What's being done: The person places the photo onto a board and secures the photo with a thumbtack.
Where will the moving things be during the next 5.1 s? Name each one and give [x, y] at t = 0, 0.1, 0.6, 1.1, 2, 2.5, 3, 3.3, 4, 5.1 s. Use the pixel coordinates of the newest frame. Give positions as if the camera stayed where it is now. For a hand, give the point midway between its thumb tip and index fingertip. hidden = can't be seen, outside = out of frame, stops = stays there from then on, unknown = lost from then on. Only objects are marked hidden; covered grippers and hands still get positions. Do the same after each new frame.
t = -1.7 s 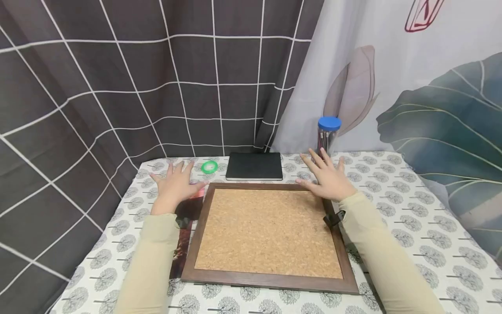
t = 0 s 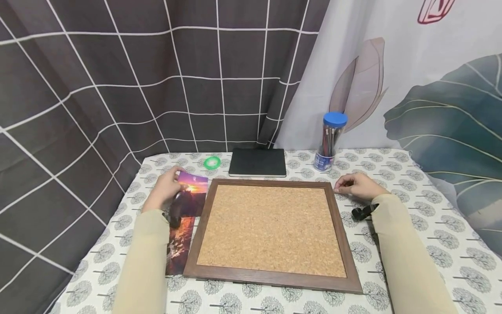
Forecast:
purple sunset photo: [190, 194] [187, 191] [187, 171] [230, 189] [235, 210] stops
small thumbtack: hidden hidden hidden [334, 179] [254, 182] [236, 191] stops
left hand: [186, 179] [184, 174] [178, 156] [223, 172] [233, 194] stops
right hand: [340, 191] [340, 191] [341, 188] [338, 180] [257, 184] [239, 191] stops

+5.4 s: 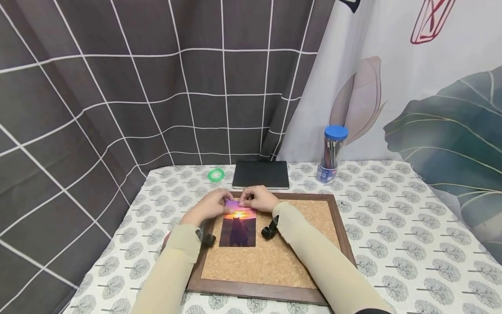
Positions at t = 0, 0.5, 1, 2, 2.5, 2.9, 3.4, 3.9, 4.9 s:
red autumn stream photo: hidden hidden hidden hidden hidden hidden [174, 258] [175, 259] [169, 249]
left hand: [236, 207] [235, 207] [235, 208] [235, 209] [236, 207] [230, 204] [180, 219] [182, 239] [173, 226]

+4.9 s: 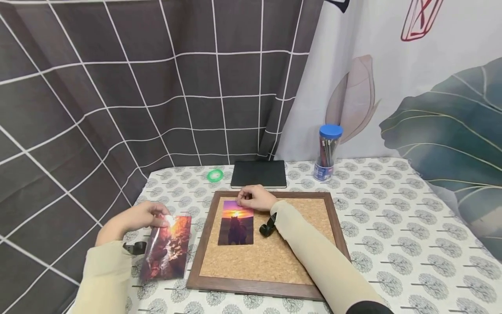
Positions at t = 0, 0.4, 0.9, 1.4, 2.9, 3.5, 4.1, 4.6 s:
red autumn stream photo: [168, 248] [185, 230] [222, 221] [263, 209] [278, 218] stops
small thumbtack: hidden hidden hidden hidden [337, 202] [338, 199] [337, 199] [327, 194]
left hand: [171, 225] [183, 210] [219, 200] [258, 191] [271, 202] stops
right hand: [241, 203] [242, 196] [273, 187] [327, 186] [342, 202] [342, 199] [342, 199] [331, 194]

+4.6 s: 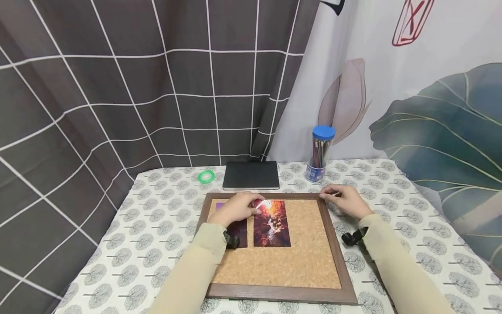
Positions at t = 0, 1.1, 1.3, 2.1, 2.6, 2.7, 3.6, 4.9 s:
small thumbtack: [320, 195] [269, 203] stops
right hand: [324, 195] [273, 205] stops

